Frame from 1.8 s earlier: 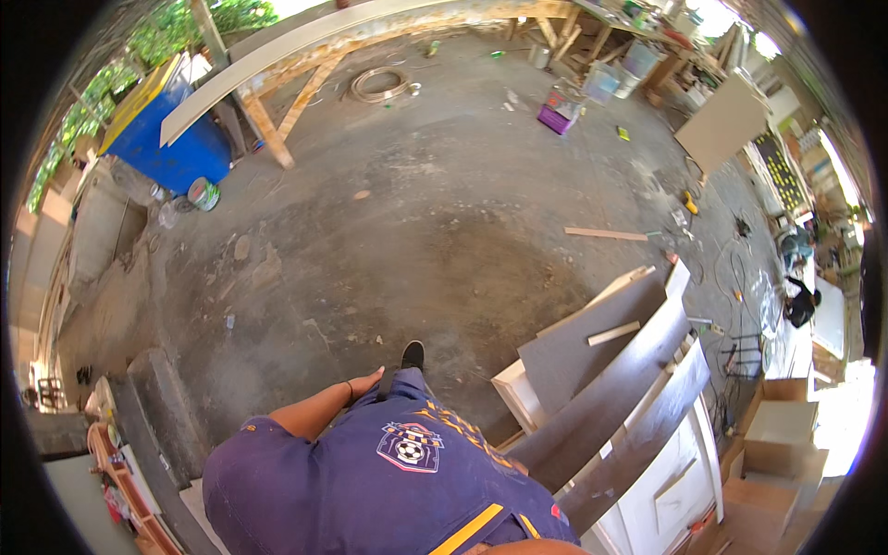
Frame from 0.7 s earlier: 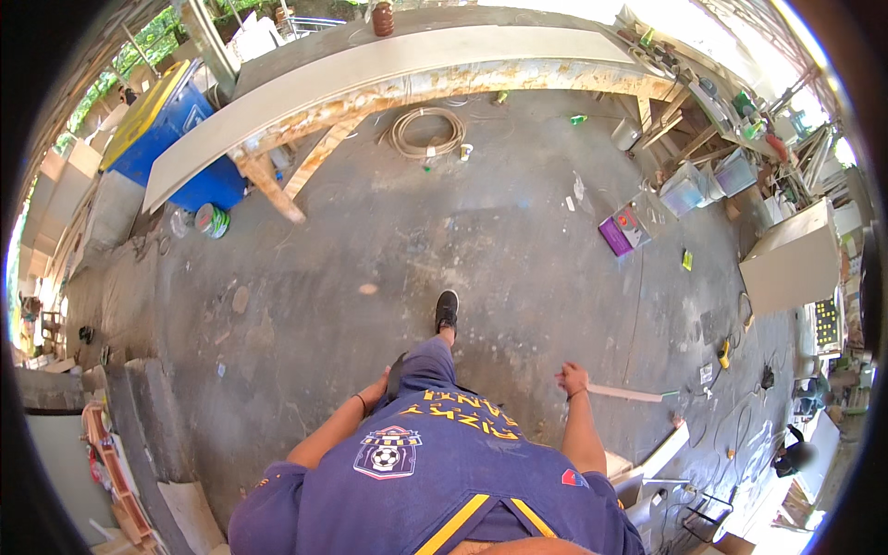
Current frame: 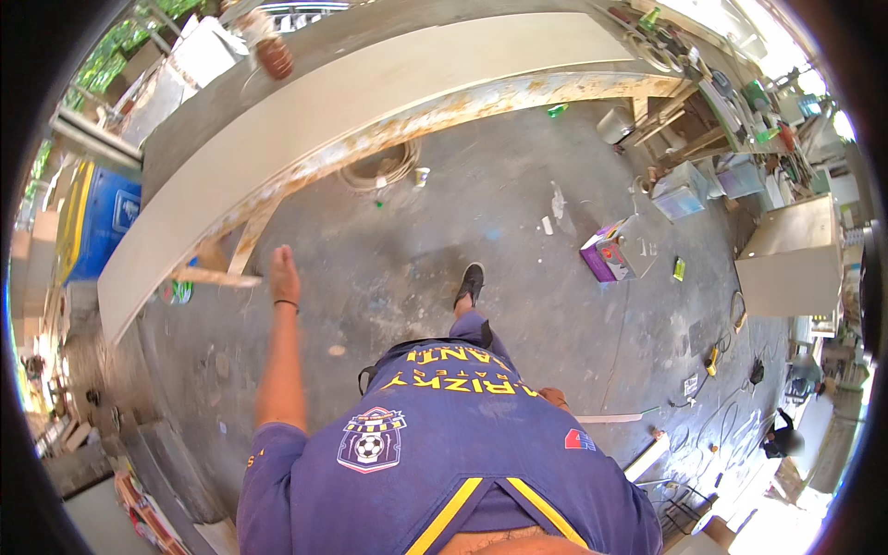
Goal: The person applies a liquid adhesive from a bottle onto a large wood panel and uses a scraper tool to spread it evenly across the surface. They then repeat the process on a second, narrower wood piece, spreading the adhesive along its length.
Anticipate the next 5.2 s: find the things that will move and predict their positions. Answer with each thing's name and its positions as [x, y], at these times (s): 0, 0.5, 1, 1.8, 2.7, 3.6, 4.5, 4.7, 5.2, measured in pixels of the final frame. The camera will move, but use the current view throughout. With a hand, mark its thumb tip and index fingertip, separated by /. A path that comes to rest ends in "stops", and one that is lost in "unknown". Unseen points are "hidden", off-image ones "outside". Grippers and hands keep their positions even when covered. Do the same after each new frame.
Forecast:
left hand: [290, 249]/[288, 250] [277, 154]/[253, 167] [516, 111]/[516, 99] [365, 77]/[337, 85] [533, 59]/[518, 45] [499, 314]/[502, 322] [334, 386]/[346, 385] [312, 412]/[318, 414] [310, 384]/[321, 391]
right hand: [538, 388]/[536, 385] [589, 255]/[591, 255] [583, 147]/[582, 146] [614, 96]/[609, 93] [582, 66]/[575, 64] [432, 88]/[417, 69] [295, 266]/[292, 272] [292, 166]/[282, 151] [229, 263]/[224, 254]

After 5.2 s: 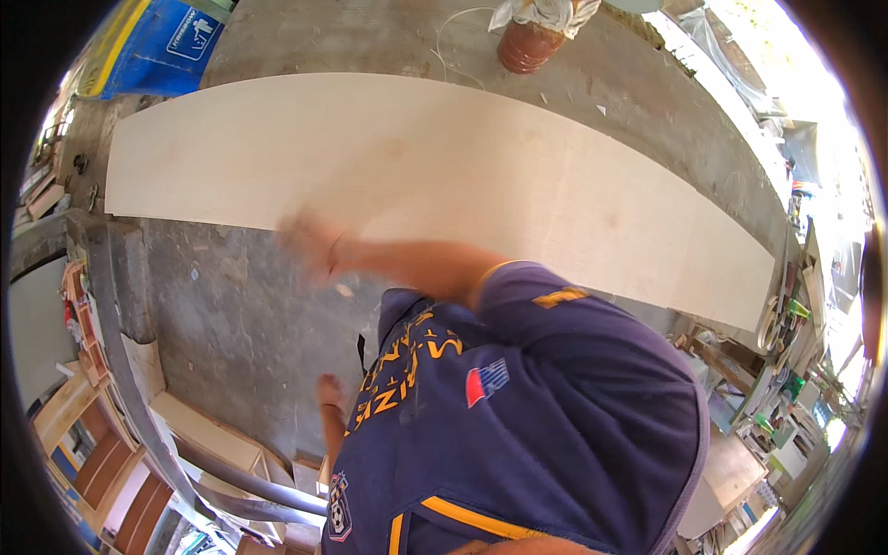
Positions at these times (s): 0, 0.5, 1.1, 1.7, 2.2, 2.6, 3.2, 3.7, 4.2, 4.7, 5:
left hand: [320, 369]/[325, 370] [384, 408]/[381, 408] [271, 393]/[275, 393] [237, 391]/[228, 381] [308, 423]/[306, 419] [220, 377]/[215, 368] [272, 391]/[270, 392] [202, 344]/[199, 337] [227, 383]/[228, 383] [201, 359]/[201, 357] [199, 357]/[200, 351]
right hand: [300, 273]/[295, 245] [625, 154]/[648, 173] [341, 185]/[338, 155] [228, 262]/[220, 231] [548, 145]/[588, 158] [194, 244]/[191, 217] [486, 121]/[534, 137] [164, 295]/[158, 285] [252, 114]/[275, 96] [175, 171]/[182, 148] [153, 162]/[167, 130]

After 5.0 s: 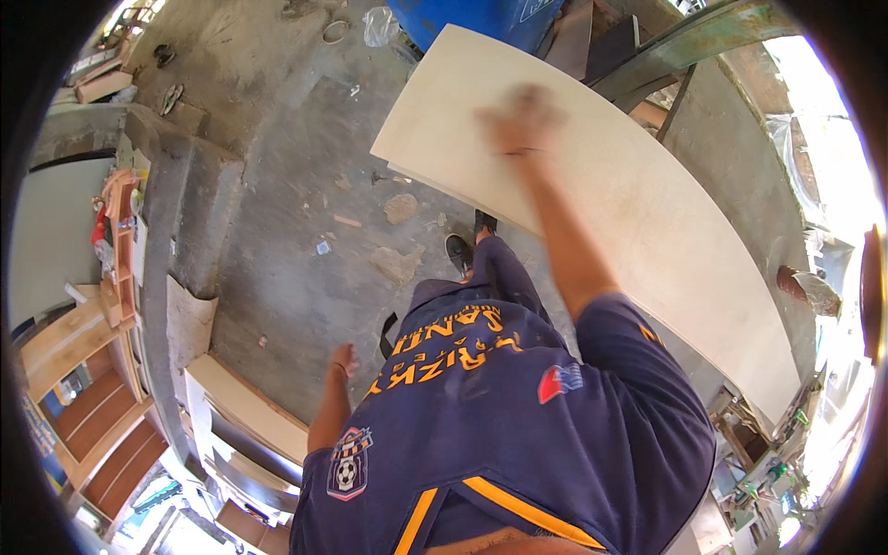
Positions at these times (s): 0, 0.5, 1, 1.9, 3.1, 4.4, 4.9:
plastic bottle of amber glue with wrapped top: [808, 289] [808, 289] [808, 289] [808, 289] [808, 289] [816, 306] [743, 400]
flat white glue-stained scraper: [841, 308] [841, 308] [841, 308] [841, 308] [841, 308] [844, 298] [786, 406]
left hand: [353, 359]/[352, 350] [311, 335]/[305, 325] [302, 274]/[305, 275] [314, 304]/[315, 303] [572, 310]/[564, 301] [815, 316]/[827, 282] [748, 405]/[756, 387]
right hand: [484, 113]/[525, 90] [596, 153]/[622, 137] [600, 131]/[640, 140] [324, 248]/[318, 221] [544, 405]/[537, 398] [695, 418]/[692, 410] [752, 443]/[741, 423]

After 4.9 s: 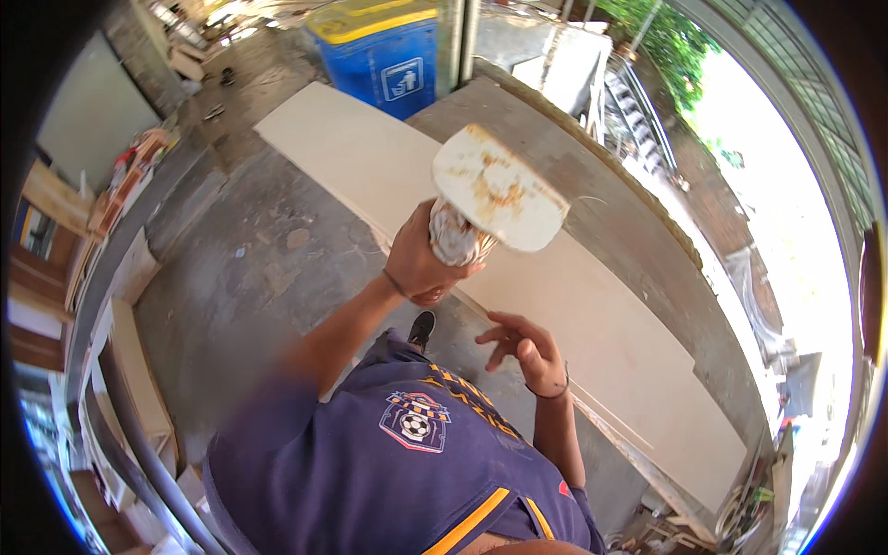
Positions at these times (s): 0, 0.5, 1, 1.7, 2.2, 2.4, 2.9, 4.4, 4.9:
plastic bottle of amber glue with wrapped top: [451, 243] [355, 291] [315, 240] [251, 147] [265, 131] [269, 127] [284, 107] [322, 106] [348, 93]
flat white glue-stained scraper: [498, 187] [342, 241] [396, 160] [556, 224] [584, 259] [584, 263] [585, 273] [528, 188] [430, 122]
left hand: [476, 263]/[449, 204] [376, 299]/[354, 259] [316, 267]/[307, 230] [257, 131]/[272, 129] [274, 128]/[276, 131] [272, 124]/[270, 125] [284, 108]/[279, 102] [320, 112]/[336, 97] [342, 110]/[358, 81]
right hand: [524, 344]/[494, 318] [392, 257]/[376, 271] [465, 212]/[439, 216] [598, 259]/[597, 261] [617, 298]/[614, 305] [616, 302]/[614, 309] [613, 315]/[611, 323] [564, 225]/[569, 226] [453, 123]/[455, 128]

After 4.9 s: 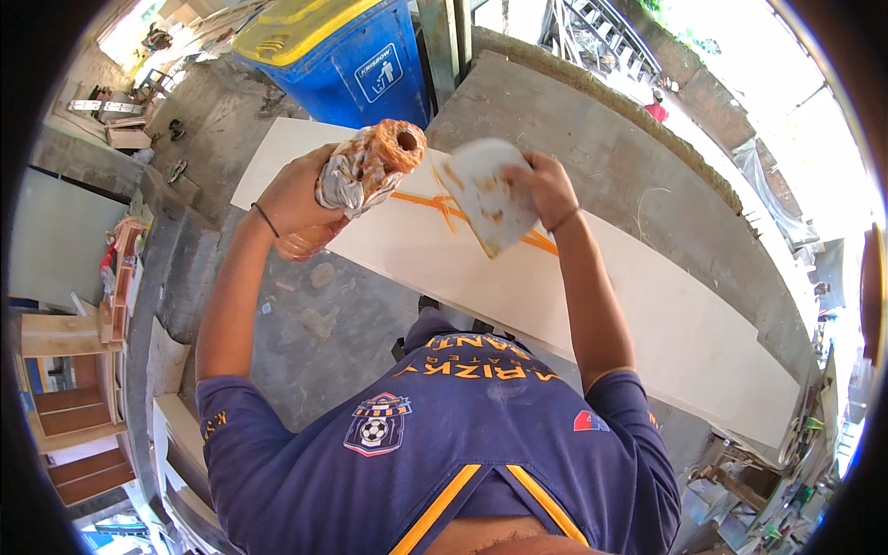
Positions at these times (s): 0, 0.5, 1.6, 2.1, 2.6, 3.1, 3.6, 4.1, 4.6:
plastic bottle of amber glue with wrapped top: [350, 187] [450, 88] [536, 98] stops
flat white glue-stained scraper: [488, 194] [558, 268] [593, 318] [591, 320] [616, 280] [511, 234] [488, 226] [424, 213] [311, 173]
left hand: [348, 206]/[349, 148] [458, 97]/[438, 63] [328, 218]/[290, 233] [336, 226]/[307, 238] [310, 228]/[285, 234] [264, 193]/[258, 202] [269, 198]/[260, 205] [273, 206]/[260, 208] [277, 202]/[269, 207]
right hand: [506, 169]/[506, 169] [575, 271]/[579, 262] [623, 323]/[616, 323] [623, 324]/[615, 324] [633, 291]/[629, 277] [528, 241]/[529, 224] [504, 216]/[499, 204] [434, 193]/[429, 189] [318, 158]/[306, 153]

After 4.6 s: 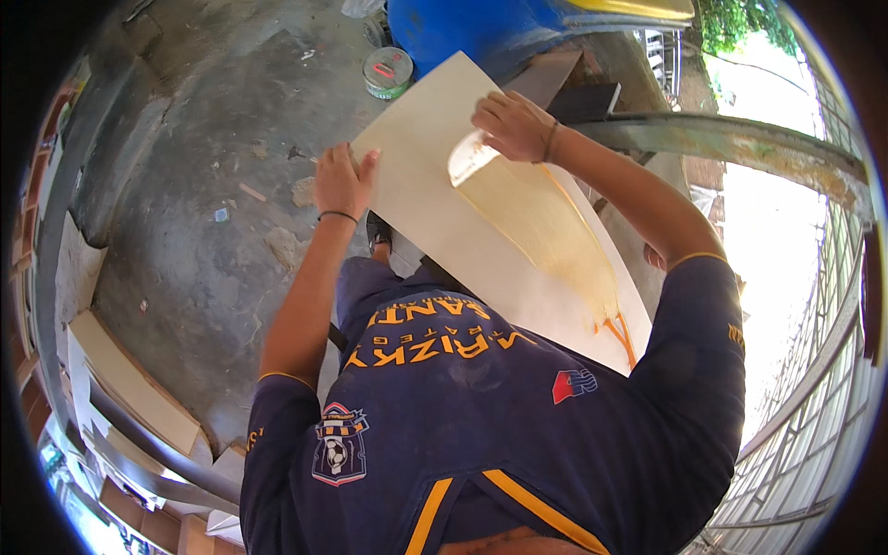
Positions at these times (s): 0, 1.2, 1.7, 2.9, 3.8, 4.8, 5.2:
flat white glue-stained scraper: [472, 157] [477, 25] [533, 137] [545, 203] [582, 249] [632, 263] [630, 292]
left hand: [376, 154]/[348, 147] [382, 141]/[348, 155] [375, 141]/[344, 153] [367, 139]/[335, 150] [348, 121]/[318, 141] [361, 168]/[337, 187] [379, 167]/[344, 186]
right hand: [488, 139]/[481, 124] [505, 31]/[510, 14] [546, 147]/[565, 131] [560, 207]/[573, 186] [598, 249]/[606, 234] [639, 277]/[648, 265] [642, 302]/[649, 294]

